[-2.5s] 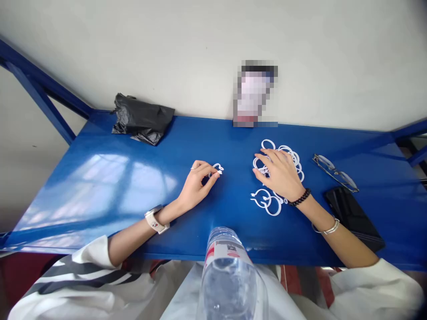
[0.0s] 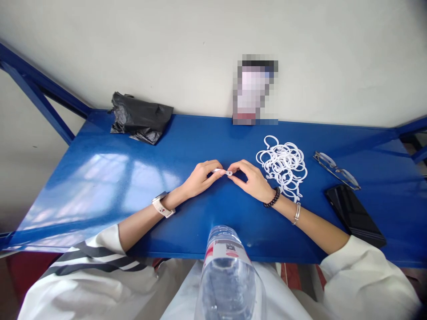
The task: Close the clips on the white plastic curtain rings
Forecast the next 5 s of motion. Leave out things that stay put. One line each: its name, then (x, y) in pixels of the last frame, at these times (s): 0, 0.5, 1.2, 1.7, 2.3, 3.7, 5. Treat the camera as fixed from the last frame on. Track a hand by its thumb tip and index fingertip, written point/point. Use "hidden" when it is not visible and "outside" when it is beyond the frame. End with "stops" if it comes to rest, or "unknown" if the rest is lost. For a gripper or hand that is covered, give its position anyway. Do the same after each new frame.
left hand: (227, 171)/(223, 177) (231, 179)/(227, 171) (230, 177)/(226, 172) (228, 178)/(226, 175) (228, 175)/(226, 180) (229, 177)/(226, 180) (227, 179)/(226, 177)
right hand: (229, 175)/(228, 174) (230, 171)/(228, 171) (231, 171)/(228, 171) (230, 171)/(229, 176) (228, 173)/(231, 183) stops

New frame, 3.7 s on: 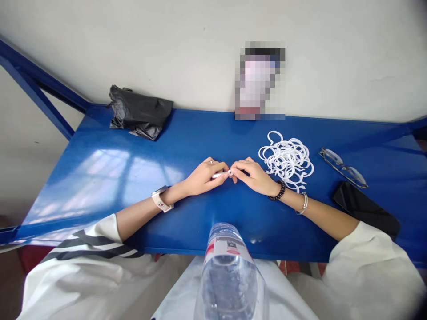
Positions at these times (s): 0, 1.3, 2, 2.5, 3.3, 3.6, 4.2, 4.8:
left hand: (230, 174)/(228, 177) (229, 176)/(228, 174) (230, 177)/(227, 174) (229, 176)/(230, 172) (230, 177)/(228, 172) (229, 174)/(227, 169) (233, 179)/(228, 164) (236, 187)/(228, 173)
right hand: (230, 168)/(233, 179) (230, 168)/(235, 181) (230, 169)/(234, 180) (230, 168)/(233, 180) (229, 170)/(232, 177) (233, 166)/(233, 171) (234, 164)/(233, 164) (236, 169)/(237, 170)

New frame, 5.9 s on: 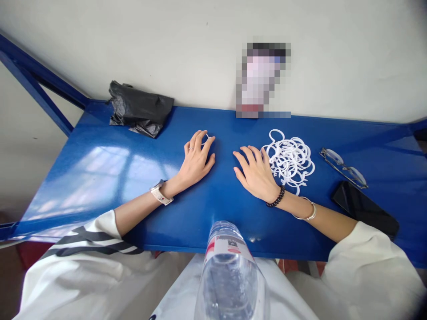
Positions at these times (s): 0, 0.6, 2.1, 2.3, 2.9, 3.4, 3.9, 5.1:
white plastic curtain ring: hidden (236, 159) (228, 160) (226, 162) (227, 162) (226, 163) (227, 163) (226, 168)
white plastic curtain ring: hidden (240, 160) (263, 145) stops
left hand: (212, 154)/(216, 139) (222, 165)/(230, 158) (226, 169)/(224, 164) (227, 173)/(222, 169) (227, 173)/(224, 168) (228, 175)/(223, 169) (226, 169)/(223, 169) (229, 178)/(227, 167)
right hand: (236, 167)/(232, 153) (229, 182)/(220, 180) (238, 165)/(241, 149) (238, 165)/(237, 149) (237, 162)/(234, 161) (235, 161)/(233, 163) (236, 159)/(234, 163) (236, 163)/(235, 166)

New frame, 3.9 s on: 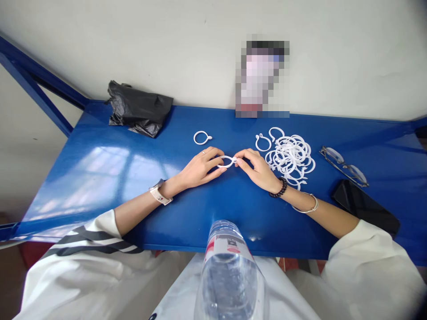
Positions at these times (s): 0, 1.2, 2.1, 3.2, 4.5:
white plastic curtain ring: (226, 162) (225, 167) (224, 172) (201, 139) hidden
white plastic curtain ring: (264, 143) (264, 143) (264, 143) (242, 152) hidden
left hand: (225, 168)/(223, 168) (229, 177)/(226, 166) (228, 180)/(225, 175) (205, 144)/(201, 129) (216, 157)/(222, 152)
right hand: (236, 158)/(233, 162) (236, 162)/(234, 165) (233, 168)/(238, 180) (232, 172)/(227, 175) (238, 163)/(232, 165)

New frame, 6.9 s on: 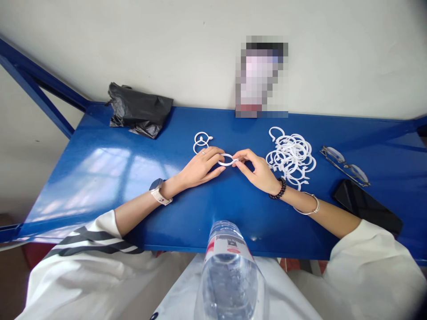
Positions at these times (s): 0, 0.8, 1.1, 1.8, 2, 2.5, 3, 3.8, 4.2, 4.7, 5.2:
white plastic curtain ring: (226, 160) (226, 162) (226, 164) (226, 167) (226, 165) (215, 147) (204, 140) (200, 141) stops
white plastic curtain ring: (276, 134) (276, 134) (276, 134) (276, 134) (276, 134) (276, 134) (276, 134) (276, 134) (278, 133) (246, 147) (242, 146)
left hand: (224, 168)/(224, 164) (225, 171)/(221, 169) (225, 172)/(221, 170) (225, 176)/(222, 173) (225, 174)/(223, 171) (217, 155)/(216, 156) (212, 154)/(216, 141) (225, 172)/(236, 158) unknown
right hand: (235, 162)/(232, 160) (235, 161)/(232, 159) (235, 161)/(235, 163) (234, 164)/(238, 169) (234, 163)/(236, 167) (237, 161)/(231, 154) (236, 163)/(229, 161) (235, 166)/(227, 168) (250, 146)/(254, 131) (235, 171)/(224, 168) (238, 161)/(228, 158)

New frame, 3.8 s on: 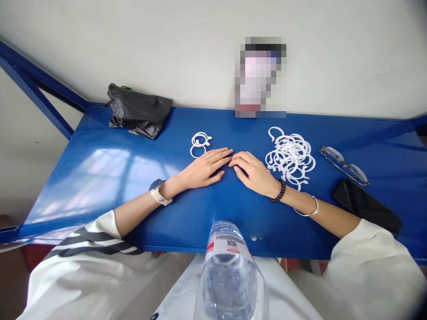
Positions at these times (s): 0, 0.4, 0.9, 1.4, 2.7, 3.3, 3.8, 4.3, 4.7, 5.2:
white plastic curtain ring: hidden hidden (236, 154) (234, 158) (224, 163) (224, 167) stops
white plastic curtain ring: (276, 134) (277, 133) (245, 147) (242, 146) (237, 131) stops
right hand: (235, 166)/(227, 168) (249, 146)/(253, 131) (235, 171)/(224, 168) (237, 161)/(228, 159) (235, 164)/(233, 163) (235, 164)/(233, 165) (234, 166)/(232, 166) (234, 167)/(232, 169) (234, 168)/(233, 172) (234, 168)/(234, 173)

